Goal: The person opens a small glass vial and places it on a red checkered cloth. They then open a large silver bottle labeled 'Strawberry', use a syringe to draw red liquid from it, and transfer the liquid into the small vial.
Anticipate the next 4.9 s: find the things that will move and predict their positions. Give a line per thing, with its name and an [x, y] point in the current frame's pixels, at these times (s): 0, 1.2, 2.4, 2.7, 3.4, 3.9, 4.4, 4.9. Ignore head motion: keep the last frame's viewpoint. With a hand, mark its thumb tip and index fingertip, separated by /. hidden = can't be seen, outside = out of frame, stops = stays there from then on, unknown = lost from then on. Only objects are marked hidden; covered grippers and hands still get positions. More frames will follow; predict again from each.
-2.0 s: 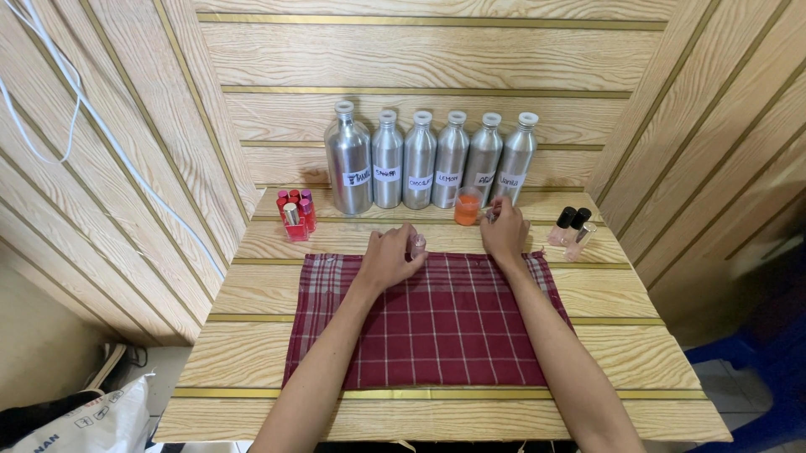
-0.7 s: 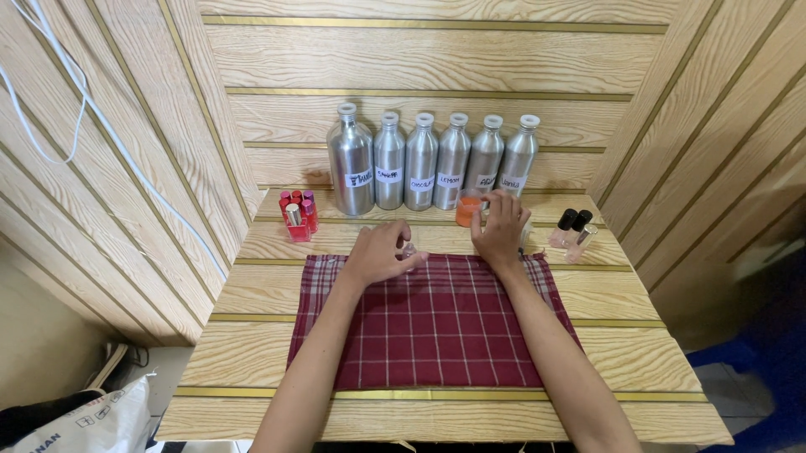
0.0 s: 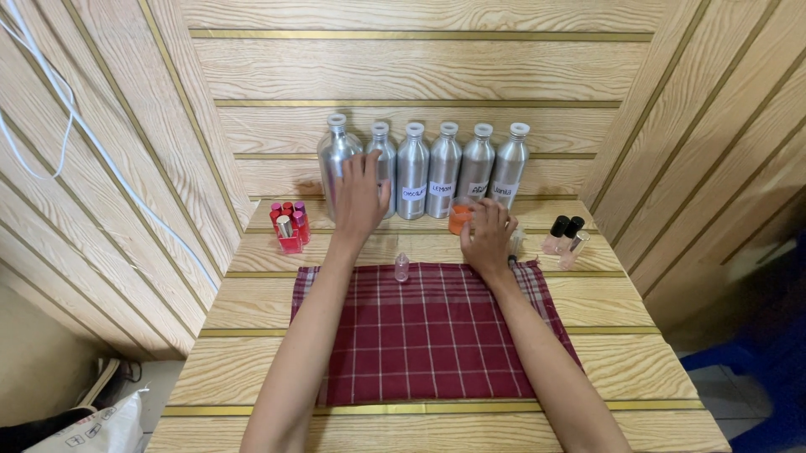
silver bottle labeled 'Strawberry': [383, 172] [394, 186] [415, 209] stops
white plastic bottle cap: [380, 127] [380, 127] [380, 127] [380, 127] [420, 161] stops
left hand: [387, 180]/[380, 152] [407, 166]/[394, 163] [416, 237]/[405, 194] [410, 254]/[401, 209] [420, 258]/[414, 214] stops
right hand: [469, 224]/[470, 211] [468, 224]/[469, 211] [469, 220]/[466, 210] [461, 206]/[463, 202] [431, 148]/[418, 149] [425, 150]/[422, 154] stops

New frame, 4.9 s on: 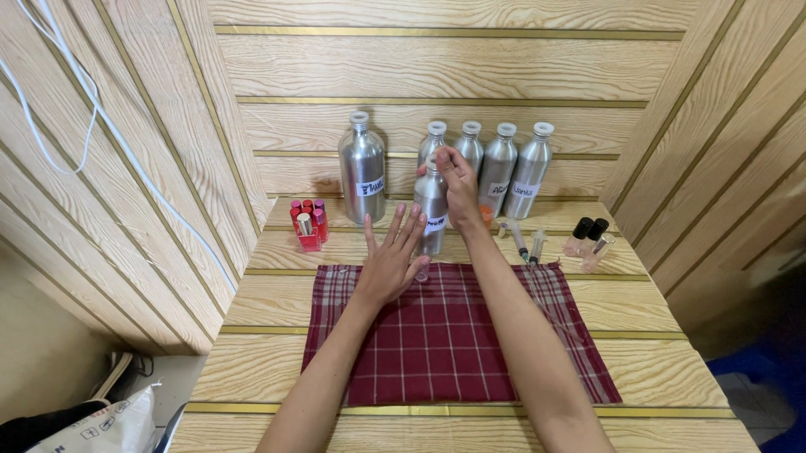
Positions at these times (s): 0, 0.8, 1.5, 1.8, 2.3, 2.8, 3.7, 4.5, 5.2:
white plastic bottle cap: [433, 162] [434, 161] [437, 159] [438, 160] [438, 159] [438, 158] [438, 160] [445, 152] [447, 151]
right hand: [439, 151]/[431, 150] [443, 152]/[437, 153] [445, 153]/[437, 152] [459, 149]/[429, 152] [456, 150]/[431, 153] [443, 155]/[441, 151] [458, 150]/[426, 153] stops

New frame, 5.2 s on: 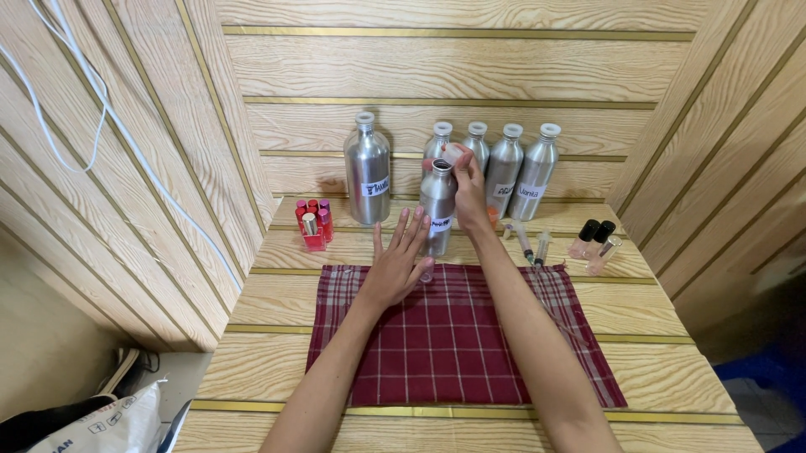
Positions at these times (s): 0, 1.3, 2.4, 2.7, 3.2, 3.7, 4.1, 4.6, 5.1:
white plastic bottle cap: [453, 154] [480, 246] stops
clear syringe with thin tube: [543, 249] [543, 249] [543, 249] [538, 248] [540, 238] [539, 203] [551, 174] [555, 161] [551, 163]
right hand: [468, 153]/[450, 143] [476, 248]/[476, 242] [531, 238]/[545, 238] [529, 250]/[539, 245] [533, 226]/[536, 227] [541, 190]/[550, 186] [555, 163]/[556, 169] [564, 164]/[560, 172] [567, 162]/[565, 171]

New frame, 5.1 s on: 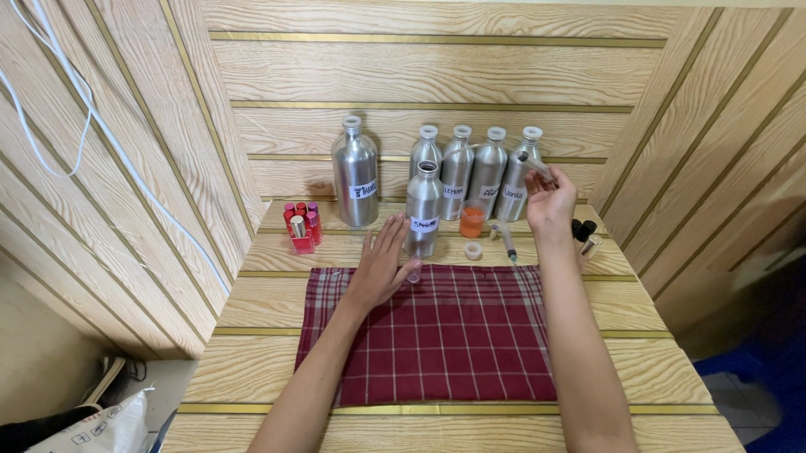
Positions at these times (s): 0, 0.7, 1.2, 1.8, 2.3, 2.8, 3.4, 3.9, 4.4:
clear syringe with thin tube: [536, 166] [539, 165] [504, 166] [470, 168] [466, 170] stops
right hand: [553, 165]/[550, 174] [552, 163]/[548, 173] [525, 161]/[528, 167] [485, 163]/[498, 167] [477, 166]/[497, 175] [477, 169]/[500, 179] [477, 170]/[504, 182] stops

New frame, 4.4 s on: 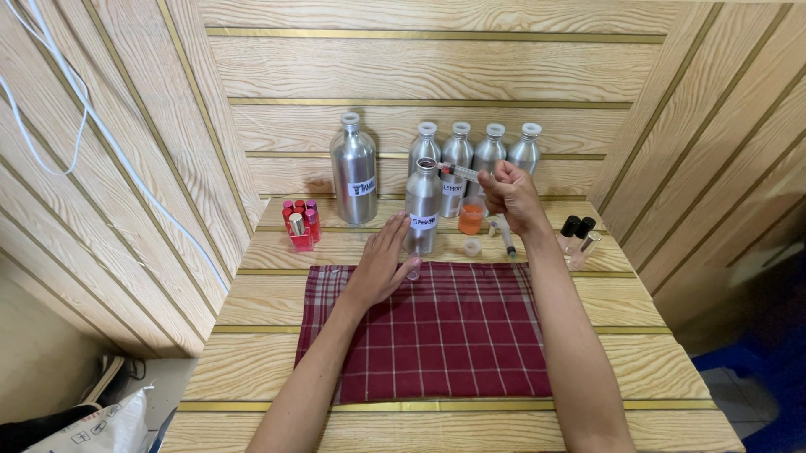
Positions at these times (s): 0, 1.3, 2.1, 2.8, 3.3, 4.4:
right hand: [476, 168]/[507, 183] [472, 180]/[479, 174] [477, 184]/[473, 178] [466, 190]/[465, 178] stops

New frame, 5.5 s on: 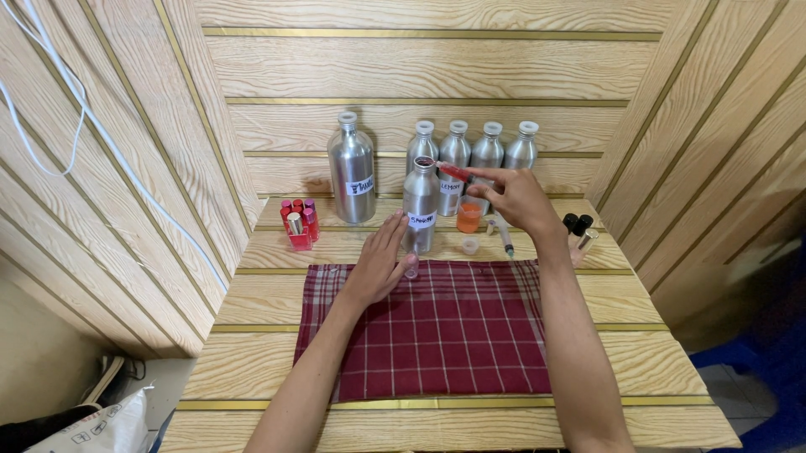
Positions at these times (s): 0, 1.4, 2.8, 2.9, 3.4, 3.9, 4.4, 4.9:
clear syringe with thin tube: [467, 176] [470, 178] [487, 157] [488, 157] [493, 158] [512, 150] [539, 150] [549, 152]
right hand: [468, 192]/[464, 174] [466, 194]/[477, 190] [508, 167]/[516, 157] [509, 167]/[517, 157] [515, 160]/[520, 153] [548, 135]/[542, 141] [579, 141]/[568, 149] [585, 148]/[568, 156]

